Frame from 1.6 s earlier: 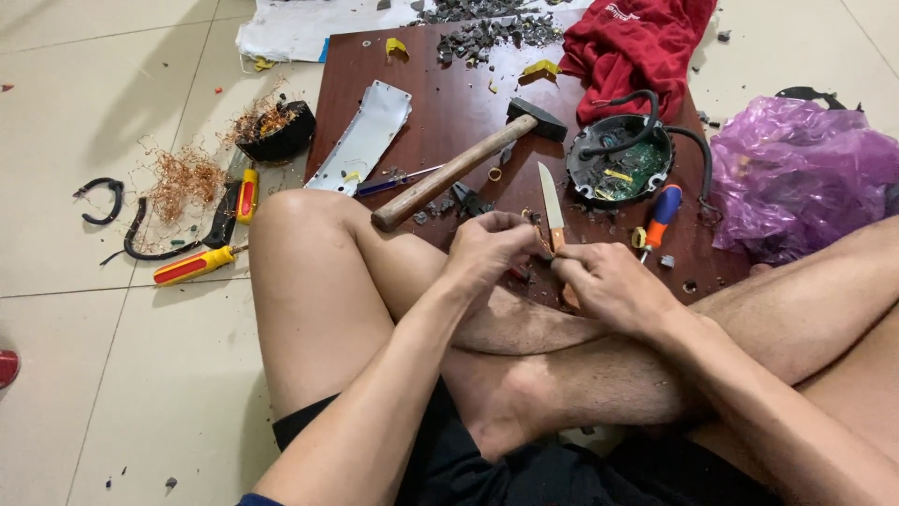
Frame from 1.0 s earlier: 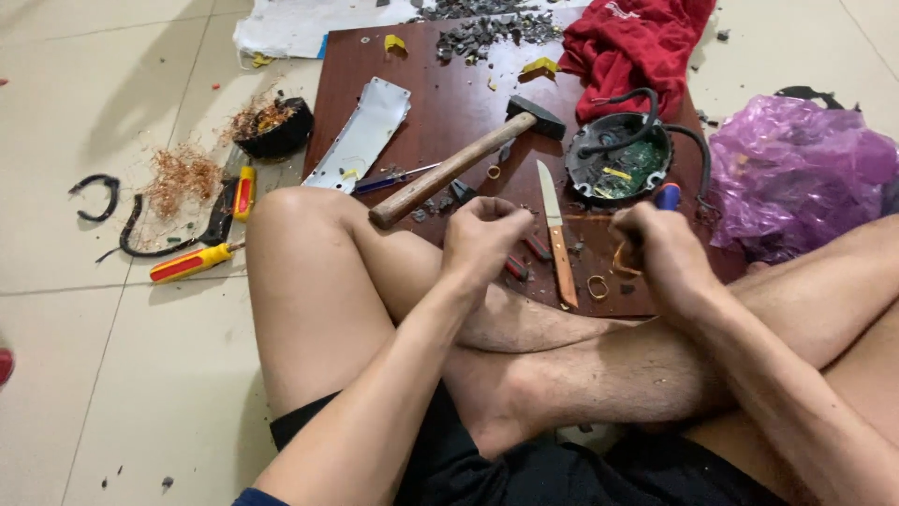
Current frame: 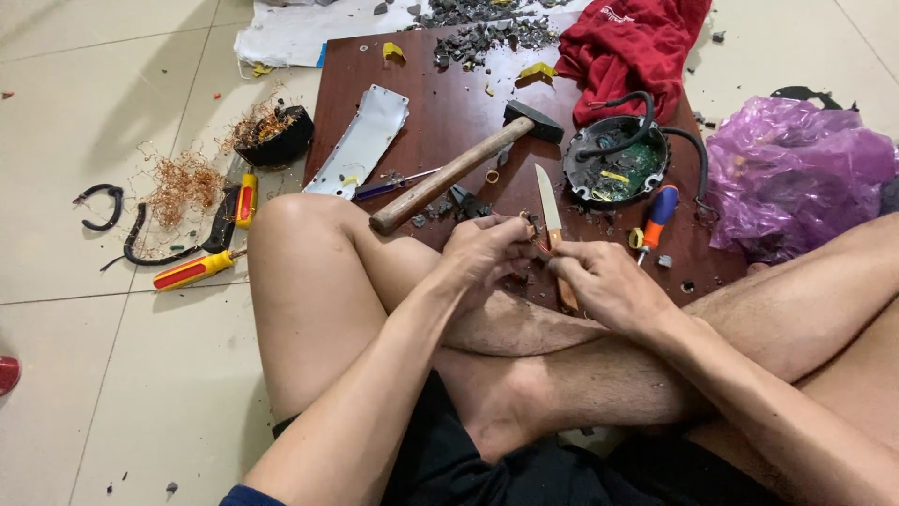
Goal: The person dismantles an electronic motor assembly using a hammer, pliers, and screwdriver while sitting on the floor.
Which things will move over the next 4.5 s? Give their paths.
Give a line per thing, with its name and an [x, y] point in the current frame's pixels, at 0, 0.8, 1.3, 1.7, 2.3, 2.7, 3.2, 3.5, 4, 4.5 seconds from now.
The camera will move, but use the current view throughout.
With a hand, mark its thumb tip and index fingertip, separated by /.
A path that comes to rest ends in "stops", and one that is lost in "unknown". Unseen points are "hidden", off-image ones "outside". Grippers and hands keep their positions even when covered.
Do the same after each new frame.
small dark coil core: [538, 250] [564, 256] [547, 258] [549, 247] [554, 242] [552, 236] [561, 257] [540, 245] [561, 256] [546, 238]
thin copper wire strand: [548, 253] [582, 245] [593, 223] [582, 225] [579, 235] [577, 241] [574, 249] [569, 248] [598, 229] [553, 238]
left hand: [531, 232]/[528, 225] [569, 271]/[558, 257] [556, 275]/[540, 230] [558, 268]/[551, 219] [557, 259]/[547, 239] [553, 237]/[542, 234] [558, 269]/[554, 252] [546, 242]/[533, 225] [556, 264]/[553, 250] [544, 248]/[538, 226]
right hand: [563, 259]/[544, 269] [596, 230]/[587, 257] [615, 208]/[620, 229] [609, 218]/[614, 237] [566, 257]/[547, 224] [563, 246]/[565, 263] [576, 241]/[580, 252] [583, 250]/[585, 269] [629, 208]/[649, 221] [562, 254]/[540, 216]

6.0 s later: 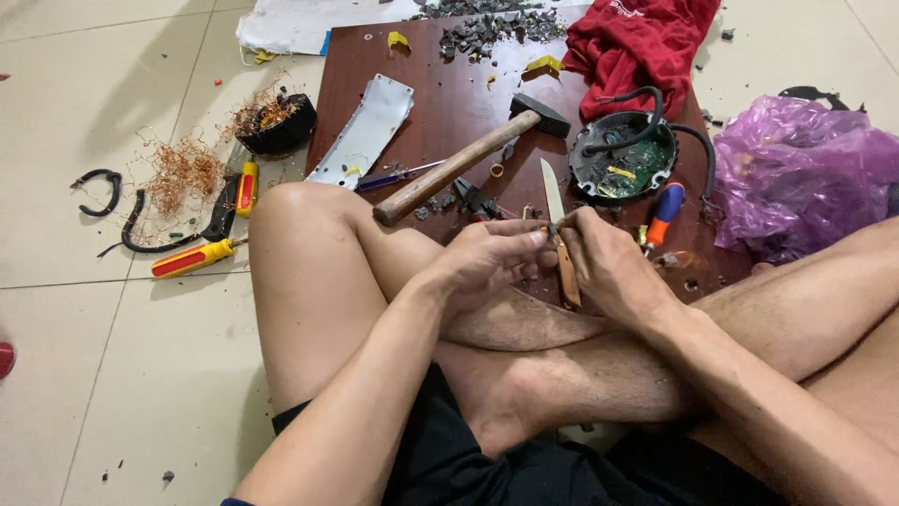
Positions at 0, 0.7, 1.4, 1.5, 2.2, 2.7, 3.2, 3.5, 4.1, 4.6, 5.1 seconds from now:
small dark coil core: [551, 231] [539, 222] [520, 213] [539, 235] [536, 221] [512, 204] [546, 228] [547, 233] [525, 216] [356, 172] [356, 172]
thin copper wire strand: [674, 260] [556, 234] [588, 219] [622, 273] [548, 234] [630, 280] [595, 222] [573, 223] [593, 265] [604, 288] [582, 209]
left hand: [543, 239]/[548, 226] [537, 225]/[534, 218] [526, 228]/[518, 214] [543, 250]/[546, 232] [538, 230]/[533, 217] [511, 210]/[505, 200] [542, 236]/[534, 216] [547, 253]/[540, 222] [534, 227]/[525, 208] [281, 127]/[270, 125] [515, 139]/[497, 160]
right hand: [568, 234]/[566, 233] [577, 245]/[581, 268] [604, 228]/[590, 247] [642, 209]/[626, 227] [549, 251]/[557, 260] [660, 205]/[636, 218] [569, 229]/[570, 213] [561, 244]/[551, 233] [589, 223]/[588, 255] [613, 309]/[627, 296] [603, 170]/[608, 168]

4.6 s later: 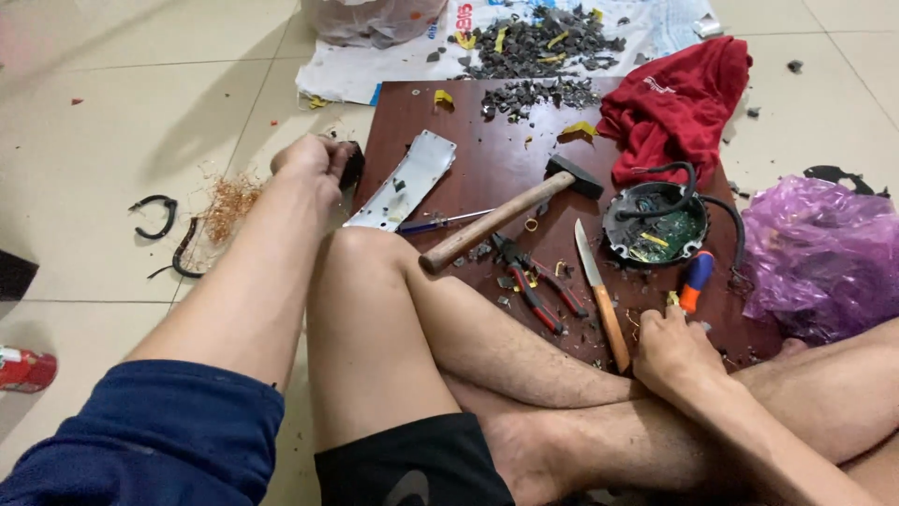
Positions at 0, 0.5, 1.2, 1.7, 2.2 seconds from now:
thin copper wire strand: [632, 326] [627, 253] hidden hidden hidden
left hand: [333, 145]/[322, 142] [576, 184]/[547, 197] [465, 166]/[476, 179] [436, 148]/[419, 139] [595, 322]/[580, 301]
right hand: [641, 349]/[655, 337] [653, 216]/[657, 214] [635, 214]/[627, 217] [649, 249]/[696, 261] [883, 171]/[787, 157]

